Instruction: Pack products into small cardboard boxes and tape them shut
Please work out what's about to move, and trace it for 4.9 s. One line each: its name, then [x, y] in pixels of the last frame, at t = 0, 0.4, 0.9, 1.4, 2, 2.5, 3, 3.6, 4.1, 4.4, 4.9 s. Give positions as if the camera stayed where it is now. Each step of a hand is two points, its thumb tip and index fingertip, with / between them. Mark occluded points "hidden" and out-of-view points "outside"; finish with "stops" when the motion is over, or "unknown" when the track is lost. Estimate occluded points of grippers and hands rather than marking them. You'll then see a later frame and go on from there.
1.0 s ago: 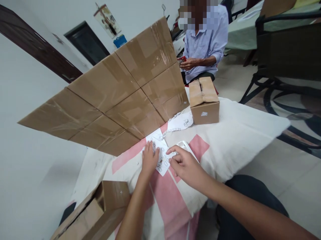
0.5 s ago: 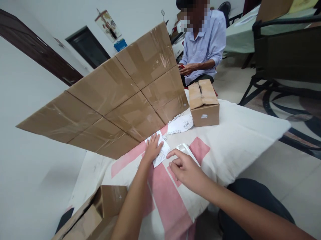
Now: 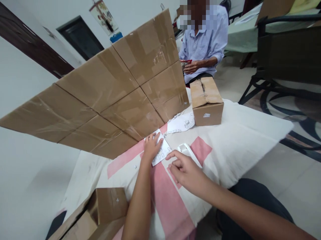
white printed paper sheet: [159, 148] [161, 151] [162, 146] [162, 145] [159, 135] stops
long cardboard box with dark seam: [95, 215] [95, 215] [95, 215] [95, 215] [95, 215] [105, 210] [135, 188] [139, 196] [141, 200] [145, 199] [147, 197]
left hand: [161, 139]/[160, 133] [160, 137]/[159, 133] [162, 136]/[160, 132] [164, 137]/[159, 133] outside outside outside outside outside/[98, 230] [92, 239]/[99, 228] outside/[101, 230]
right hand: [171, 167]/[167, 163] [168, 169]/[164, 165] [171, 170]/[167, 166] [167, 170]/[164, 167] [149, 207]/[145, 198] outside outside/[109, 206] outside/[89, 198] [90, 239]/[99, 194] [106, 228]/[114, 189] [115, 229]/[123, 203]

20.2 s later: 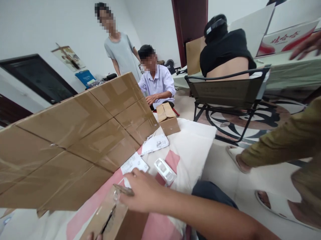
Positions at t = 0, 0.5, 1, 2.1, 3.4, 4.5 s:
long cardboard box with dark seam: [115, 217] [103, 217] [103, 217] [103, 217] [103, 217] outside
strip of clear tape: hidden hidden hidden [160, 163] [154, 168] outside
right hand: [118, 199]/[125, 184] [153, 160]/[158, 153] [157, 162]/[160, 159] [163, 166]/[163, 161] [152, 178]/[161, 182] [91, 229]/[83, 216]

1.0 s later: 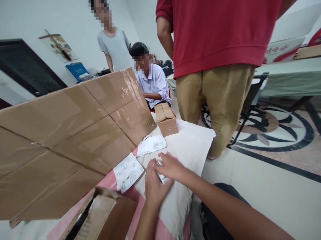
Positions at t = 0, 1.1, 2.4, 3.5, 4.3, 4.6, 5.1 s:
long cardboard box with dark seam: [100, 217] [100, 217] [100, 217] outside outside outside outside
strip of clear tape: hidden [157, 165] [152, 172] outside outside outside hidden
left hand: [168, 176]/[155, 160] [168, 174]/[152, 160] [152, 181]/[151, 168] outside outside outside outside
right hand: [154, 165]/[158, 161] [160, 169]/[160, 163] [150, 183]/[159, 187] outside/[67, 230] outside/[78, 228] stops

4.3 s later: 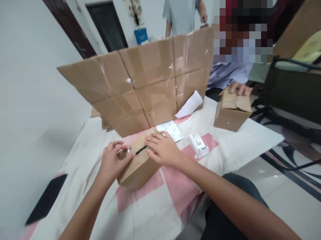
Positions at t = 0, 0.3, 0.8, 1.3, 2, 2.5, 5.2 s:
long cardboard box with dark seam: [140, 163] [139, 163] [138, 163] [137, 161] [137, 162] [137, 161] [125, 133]
left hand: [133, 153]/[129, 150] [132, 150]/[129, 146] [127, 151]/[118, 148] [134, 158]/[125, 152] [132, 154]/[128, 147] [131, 148]/[128, 146] [114, 145]/[111, 144]
right hand: [147, 151]/[144, 145] [148, 151]/[145, 145] [147, 151]/[145, 146] [146, 150]/[145, 145] [146, 150]/[145, 145] [154, 154]/[152, 136] unknown

